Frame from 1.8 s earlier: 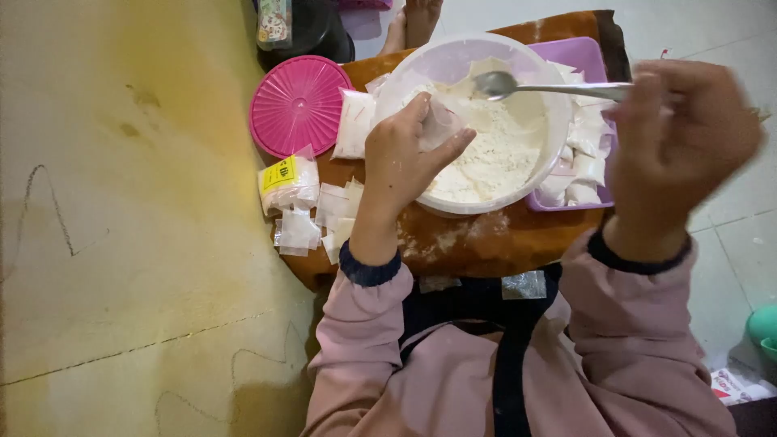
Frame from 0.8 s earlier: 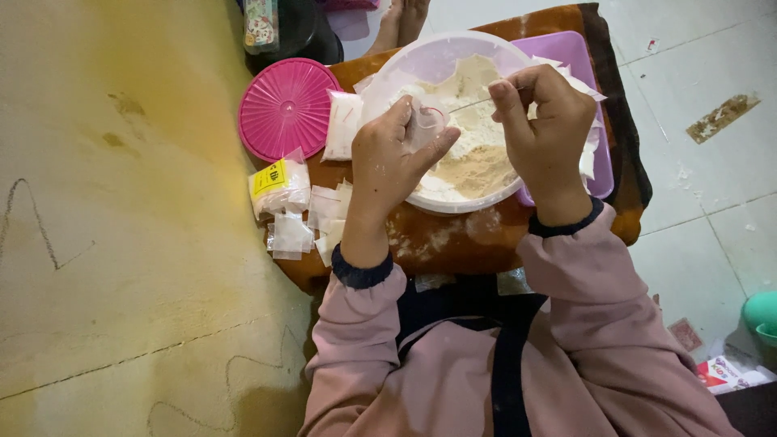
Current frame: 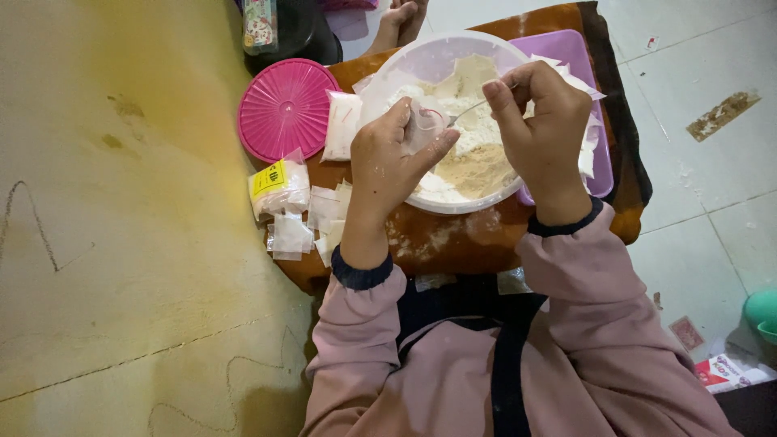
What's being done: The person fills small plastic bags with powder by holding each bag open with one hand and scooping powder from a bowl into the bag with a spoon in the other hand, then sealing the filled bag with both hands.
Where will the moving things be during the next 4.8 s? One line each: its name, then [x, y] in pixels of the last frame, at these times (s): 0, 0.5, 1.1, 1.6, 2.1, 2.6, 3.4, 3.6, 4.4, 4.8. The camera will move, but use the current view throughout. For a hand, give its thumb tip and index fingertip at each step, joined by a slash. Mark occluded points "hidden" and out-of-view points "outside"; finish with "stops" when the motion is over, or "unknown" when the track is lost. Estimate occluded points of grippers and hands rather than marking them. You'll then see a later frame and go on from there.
long metal spoon: [475, 107] [461, 107] [461, 95] [466, 87] [496, 77] [497, 82] [516, 67] [538, 72] [490, 134] [481, 144]
left hand: [455, 132]/[415, 141] [455, 133]/[415, 141] [455, 133]/[414, 140] [455, 134]/[414, 140] [454, 133]/[416, 137] [452, 133]/[413, 142] [453, 135]/[417, 124] [452, 136]/[412, 106] stops
right hand: [486, 82]/[500, 95] [466, 97]/[477, 98] [475, 90]/[480, 93] [478, 87]/[482, 86] [535, 74]/[530, 72] [542, 75]/[535, 70] [580, 70]/[566, 62] [621, 63]/[612, 58] [533, 130]/[538, 149] [517, 152]/[520, 162]

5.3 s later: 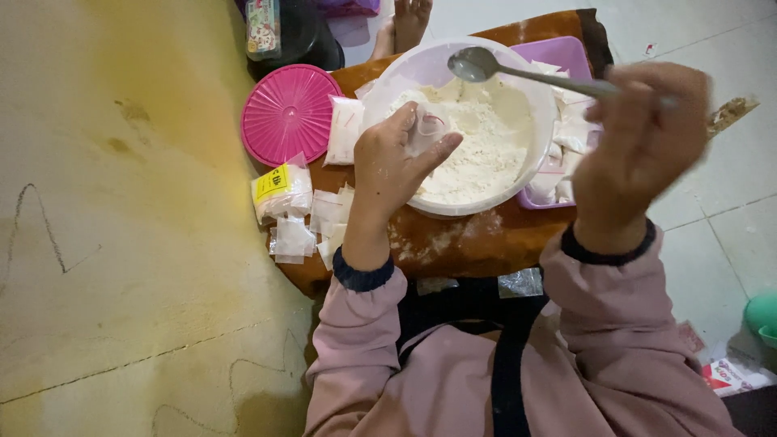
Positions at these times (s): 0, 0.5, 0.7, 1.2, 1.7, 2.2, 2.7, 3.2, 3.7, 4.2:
long metal spoon: [552, 80] [484, 92] [485, 93] [489, 96] [485, 97] [475, 94] [491, 80] [578, 81] [521, 124] [567, 88]
left hand: [458, 134]/[418, 137] [459, 139]/[423, 128] [460, 140]/[419, 137] [460, 143]/[420, 138] [451, 133]/[419, 136] [453, 135]/[420, 138] [455, 135]/[419, 140] [465, 142]/[418, 109] [467, 143]/[424, 110] [459, 138]/[420, 120]
right hand: [639, 81]/[624, 75] [500, 76]/[505, 87] [502, 75]/[509, 88] [508, 76]/[513, 88] [503, 72]/[510, 88] [485, 79]/[495, 89] [519, 70]/[518, 77] [675, 51]/[657, 52] [585, 99]/[578, 114] [687, 87]/[673, 80]

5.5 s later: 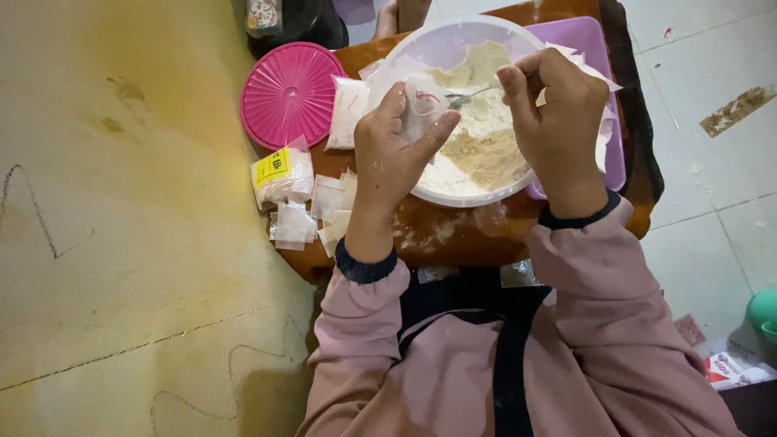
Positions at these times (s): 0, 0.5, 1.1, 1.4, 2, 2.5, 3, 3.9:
long metal spoon: [486, 90] [485, 85] [492, 81] [490, 86] [492, 86] [543, 67] [607, 62] [596, 55]
small clear zip bag: [421, 108] [421, 109] [422, 110] [422, 109] [423, 109] [427, 113] [442, 122] [436, 118]
left hand: [457, 115]/[427, 119] [457, 117]/[426, 118] [457, 116]/[423, 119] [457, 117]/[426, 117] [459, 117]/[428, 117] [458, 119]/[424, 121] [470, 134]/[430, 98] [466, 131]/[431, 119]
right hand: [500, 66]/[511, 82] [500, 67]/[511, 81] [519, 62]/[521, 71] [511, 70]/[514, 75] [512, 61]/[510, 68] [621, 49]/[595, 52] [732, 38]/[705, 33] [718, 63]/[694, 55]

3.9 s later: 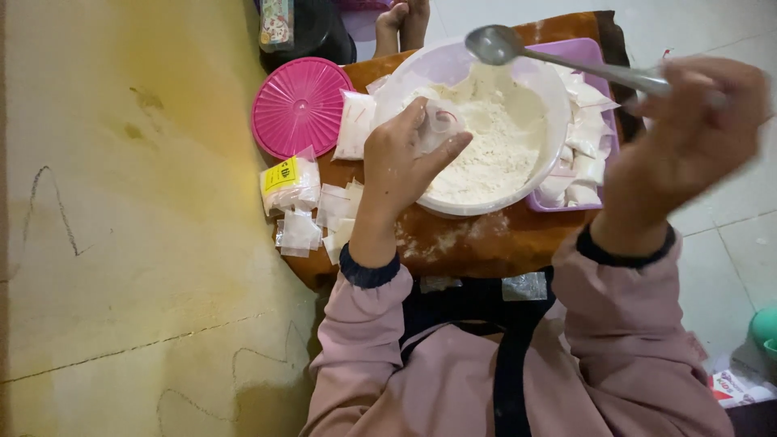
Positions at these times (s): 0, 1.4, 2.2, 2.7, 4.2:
long metal spoon: [589, 67] [505, 102] [501, 94] [486, 94] [501, 90]
small clear zip bag: [438, 125] [438, 131] [433, 129] [416, 121] [421, 123]
left hand: [467, 137]/[434, 125] [468, 142]/[444, 129] [459, 135]/[439, 123] [438, 123]/[428, 112] [449, 129]/[429, 121]
right hand: [700, 75]/[678, 68] [527, 84]/[526, 69] [521, 71]/[523, 79] [502, 79]/[506, 84] [530, 68]/[526, 76]

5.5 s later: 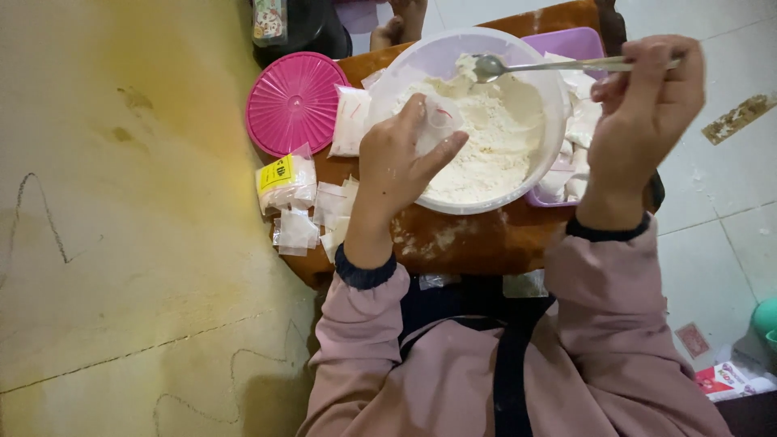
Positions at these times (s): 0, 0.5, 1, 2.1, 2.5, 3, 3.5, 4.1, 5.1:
long metal spoon: [571, 64] [595, 83] [518, 132] [498, 88] [500, 84] [488, 85] [485, 87] [503, 77] [546, 114]
small clear zip bag: [436, 124] [444, 130] [443, 132] [441, 128] [424, 118] [418, 116] [418, 116] [422, 118] [441, 131]
left hand: [463, 136]/[429, 108] [470, 140]/[432, 108] [473, 143]/[436, 110] [467, 138]/[434, 108] [451, 123]/[430, 109] [447, 121]/[423, 111] [446, 123]/[423, 112] [453, 126]/[427, 118] [469, 142]/[430, 105]
right hand: [661, 46]/[638, 52] [710, 59]/[679, 60] [579, 134]/[563, 128] [541, 57]/[531, 70] [538, 55]/[533, 69] [508, 66]/[508, 73] [505, 67]/[506, 71] [559, 54]/[547, 62] [641, 97]/[616, 109]

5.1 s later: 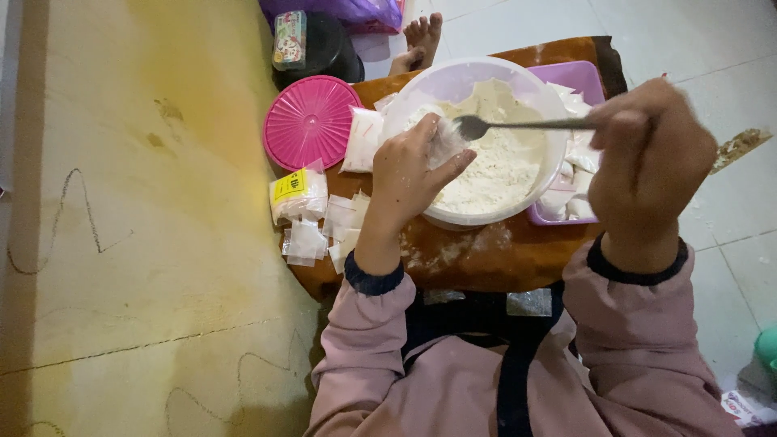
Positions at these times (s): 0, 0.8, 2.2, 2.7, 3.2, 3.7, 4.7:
long metal spoon: [540, 124] [484, 101] [504, 103] [490, 114] [534, 86] [572, 106] [493, 115]
left hand: [471, 152]/[435, 119] [473, 148]/[439, 125] [477, 152]/[444, 132] [478, 155]/[445, 133] [476, 158]/[447, 133] [472, 159]/[439, 124] [469, 152]/[441, 138]
right hand: [622, 108]/[603, 121] [549, 62]/[527, 78] [548, 65]/[532, 84] [503, 97]/[505, 102] [598, 69]/[583, 71] [671, 82]/[653, 84] [518, 92]/[518, 98]

